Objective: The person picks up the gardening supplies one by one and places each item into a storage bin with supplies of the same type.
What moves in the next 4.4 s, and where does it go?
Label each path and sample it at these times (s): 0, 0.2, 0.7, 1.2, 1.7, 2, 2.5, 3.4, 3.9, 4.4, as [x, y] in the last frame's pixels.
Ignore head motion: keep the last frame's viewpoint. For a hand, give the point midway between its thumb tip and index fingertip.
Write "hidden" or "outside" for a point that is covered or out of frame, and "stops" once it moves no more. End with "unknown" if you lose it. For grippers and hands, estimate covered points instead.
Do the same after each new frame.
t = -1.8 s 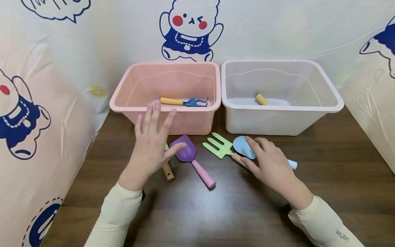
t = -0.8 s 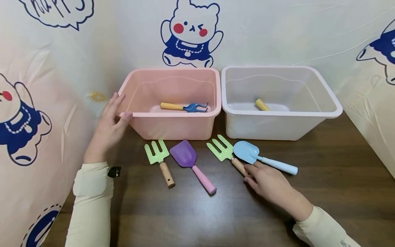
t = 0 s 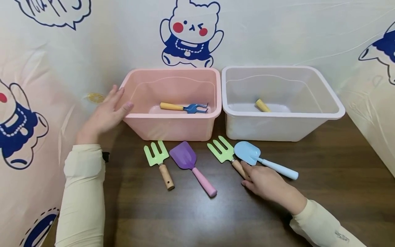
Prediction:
green garden fork with wooden handle and pointed tines: [231, 159] [229, 161] [228, 159] [229, 156] [231, 150] [231, 141] [229, 128] [221, 110] [217, 97] [209, 82]
right hand: [237, 177] [240, 178] [239, 170] [242, 163] [248, 156] [250, 148] [250, 135] [241, 117] [238, 105] [231, 88]

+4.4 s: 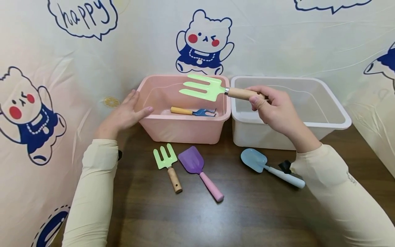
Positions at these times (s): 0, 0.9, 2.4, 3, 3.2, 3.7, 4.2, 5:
green garden fork with wooden handle and pointed tines: [222, 90] [202, 75] [182, 73] [178, 77] [178, 78] [177, 81] [177, 84] hidden
right hand: [242, 96] [219, 76] [197, 72] [193, 75] [193, 76] [191, 80] [190, 82] [186, 78]

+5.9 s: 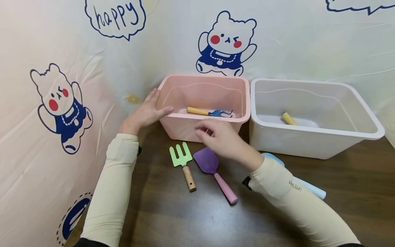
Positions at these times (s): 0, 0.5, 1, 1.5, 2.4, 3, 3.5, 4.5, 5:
green garden fork with wooden handle and rounded tines: [184, 164] [184, 164] [182, 165] [179, 171] [174, 168] [185, 147] [195, 138] [203, 122] [207, 112]
right hand: [189, 132] [180, 177] [184, 182] [189, 182] [181, 171] [197, 149] [208, 139] [217, 123] [221, 116]

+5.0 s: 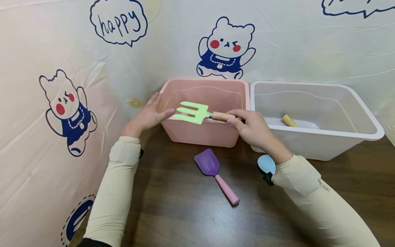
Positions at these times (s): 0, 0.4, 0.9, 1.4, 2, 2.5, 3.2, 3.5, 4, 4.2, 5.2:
green garden fork with wooden handle and rounded tines: [207, 115] [210, 103] [209, 93] [207, 87] [205, 84] [204, 84] [201, 86] [202, 88] [202, 90] [202, 92] [197, 98]
right hand: [221, 118] [223, 106] [223, 96] [216, 88] [217, 86] [216, 86] [213, 87] [214, 88] [214, 91] [212, 92] [208, 97]

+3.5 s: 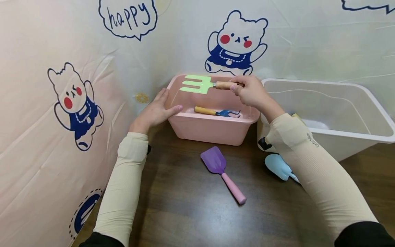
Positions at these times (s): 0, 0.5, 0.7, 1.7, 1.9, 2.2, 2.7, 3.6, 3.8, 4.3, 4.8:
green garden fork with wooden handle and rounded tines: [211, 85] [211, 87] [211, 89] [206, 95] [213, 113] hidden hidden hidden hidden hidden hidden
right hand: [223, 85] [223, 88] [221, 89] [218, 94] [214, 91] [217, 89] [237, 87] [351, 102] [371, 109] [376, 116] [375, 116]

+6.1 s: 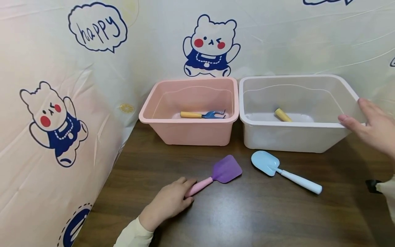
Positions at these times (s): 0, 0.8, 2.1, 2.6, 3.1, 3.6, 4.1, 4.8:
purple shovel with pink handle: [210, 180] [211, 171] [225, 159] [231, 146] [239, 126] [248, 110] [259, 99] [276, 93]
left hand: [189, 190] [185, 174] [197, 160] [200, 148] [208, 127] [218, 110] [228, 99] [246, 93]

